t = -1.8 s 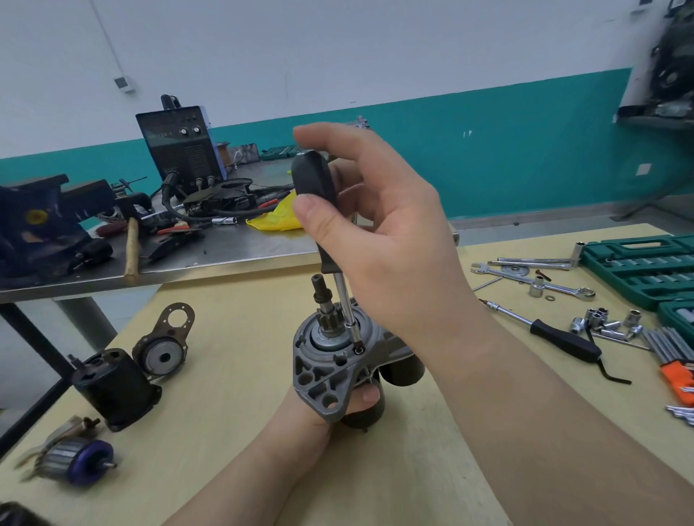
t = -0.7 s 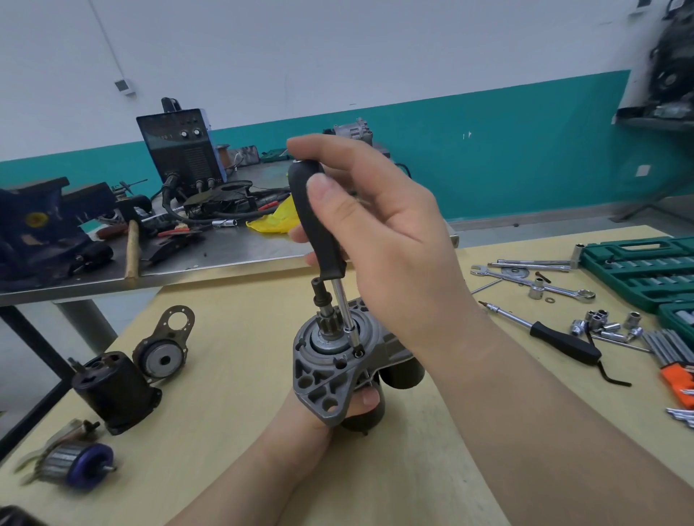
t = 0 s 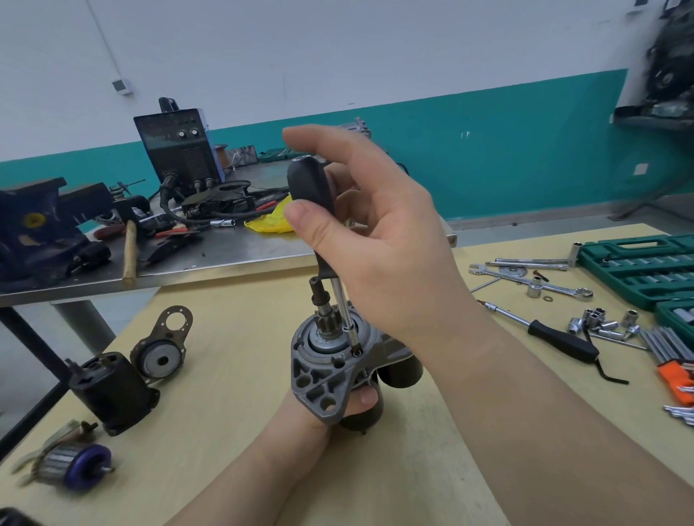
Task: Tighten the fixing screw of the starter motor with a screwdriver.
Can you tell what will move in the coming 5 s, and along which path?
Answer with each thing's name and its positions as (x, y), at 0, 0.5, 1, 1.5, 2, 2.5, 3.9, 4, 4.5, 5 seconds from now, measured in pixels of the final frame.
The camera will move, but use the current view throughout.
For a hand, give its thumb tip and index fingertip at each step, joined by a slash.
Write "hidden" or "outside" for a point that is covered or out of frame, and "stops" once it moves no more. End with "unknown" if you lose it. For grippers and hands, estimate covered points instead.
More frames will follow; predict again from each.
left hand: (357, 401)/(346, 339) (378, 401)/(351, 345) (391, 372)/(354, 333) (365, 397)/(352, 359) (366, 390)/(356, 352) (374, 397)/(355, 357) (360, 405)/(368, 340) (360, 405)/(347, 345) (383, 389)/(353, 352) (352, 401)/(351, 361)
right hand: (294, 204)/(288, 147) (298, 196)/(286, 152) (309, 192)/(285, 156) (301, 202)/(286, 154) (290, 209)/(291, 157) (299, 200)/(287, 158) (308, 198)/(282, 159) (292, 215)/(282, 155) (291, 209)/(283, 154) (301, 192)/(284, 156)

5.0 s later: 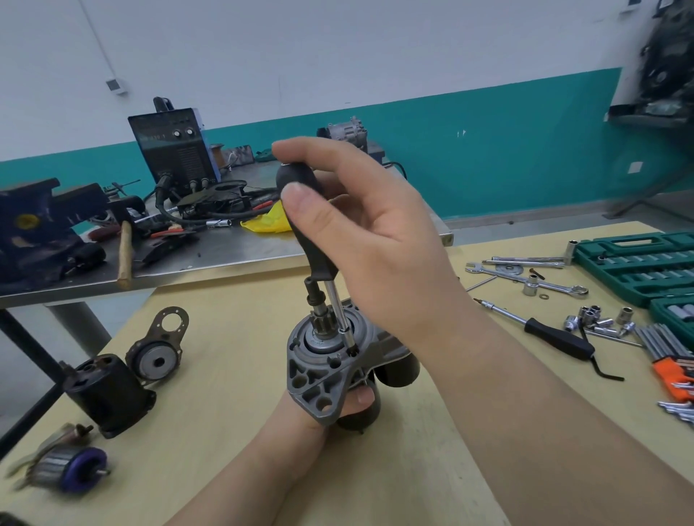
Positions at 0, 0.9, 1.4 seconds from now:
left hand: (349, 401)/(348, 361) (370, 385)/(349, 350) (357, 398)/(366, 384)

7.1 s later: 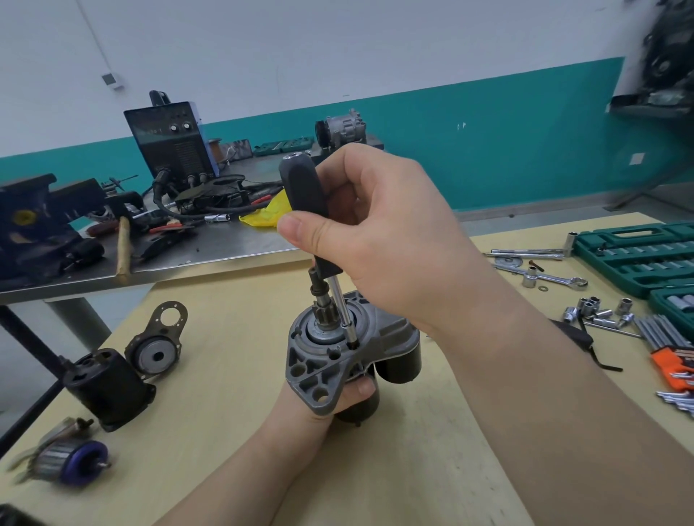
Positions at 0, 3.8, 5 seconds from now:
black-handled screwdriver: (324, 249) (345, 237) (351, 236)
left hand: (365, 382)/(339, 359) (376, 343)/(340, 349) (390, 382)/(356, 342)
right hand: (276, 225)/(300, 208) (325, 258)/(335, 254) (330, 260)/(332, 237)

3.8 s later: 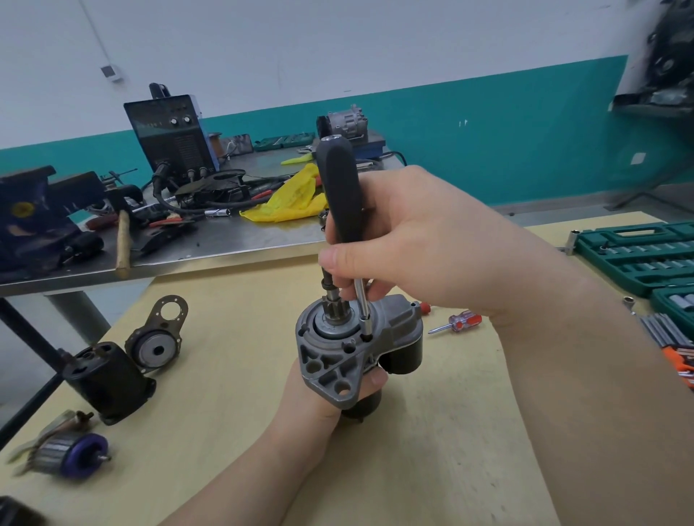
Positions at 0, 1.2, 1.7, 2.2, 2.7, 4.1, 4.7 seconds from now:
black-handled screwdriver: (350, 231) (358, 231) (359, 241) (335, 244) (358, 231) hidden (420, 313)
starter motor: (356, 354) (356, 355) (358, 355) (353, 358) (353, 352) (337, 346) (326, 334)
left hand: (379, 339)/(342, 345) (392, 378)/(359, 337) (410, 375)/(364, 323) (374, 390)/(353, 357) (385, 377)/(354, 328) (360, 361)/(349, 312) (344, 348)/(339, 312)
right hand: (330, 252)/(340, 248) (335, 254)/(338, 231) (337, 294)/(338, 268) (344, 327)/(342, 308) (358, 316)/(349, 296) (382, 337)/(380, 337) (430, 311)/(422, 316)

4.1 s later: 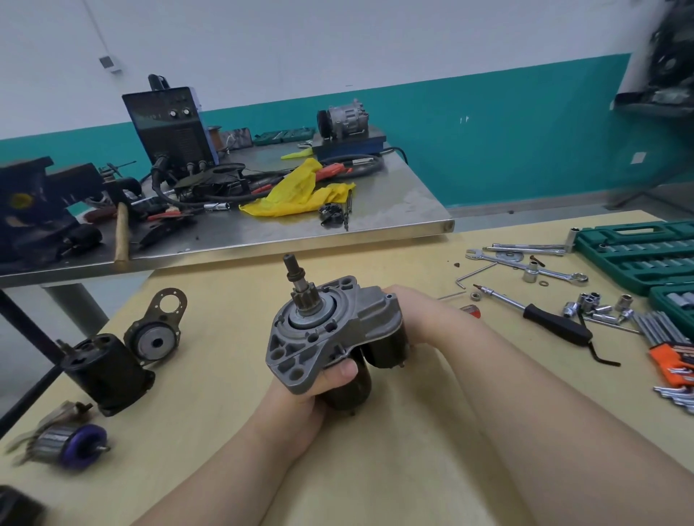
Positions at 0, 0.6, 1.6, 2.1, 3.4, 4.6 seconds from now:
black-handled screwdriver: hidden (419, 308) (407, 288) stops
starter motor: (336, 339) (325, 328) (341, 328) (342, 326) (332, 316) (342, 250)
left hand: (359, 354)/(349, 305) (344, 341)/(339, 306) (307, 307)/(349, 313) (310, 303)/(347, 311) (308, 307)/(342, 310) (374, 258)/(344, 186)
right hand: (381, 332)/(379, 331) (429, 306)/(421, 311) (341, 287)/(346, 316) (354, 272)/(348, 293) (342, 296)/(338, 310) (349, 260)/(335, 268)

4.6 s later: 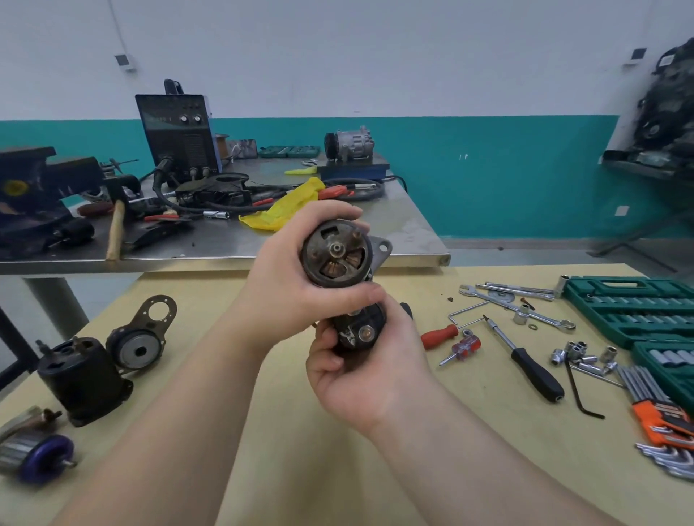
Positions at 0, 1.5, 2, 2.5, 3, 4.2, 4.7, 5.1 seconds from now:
starter motor: (347, 280) (336, 278) (360, 254) (395, 265) (401, 270) (354, 279) (374, 284) (392, 289)
left hand: (380, 292)/(356, 219) (347, 202)/(333, 213) (326, 184)/(353, 209) (341, 195)/(390, 206) (356, 192)/(379, 211) (310, 236)/(343, 257) unknown
right hand: (351, 289)/(337, 296) (335, 278)/(347, 265) (404, 213)/(375, 216) (495, 176)/(432, 194) (445, 193)/(402, 214) (415, 210)/(395, 184) unknown

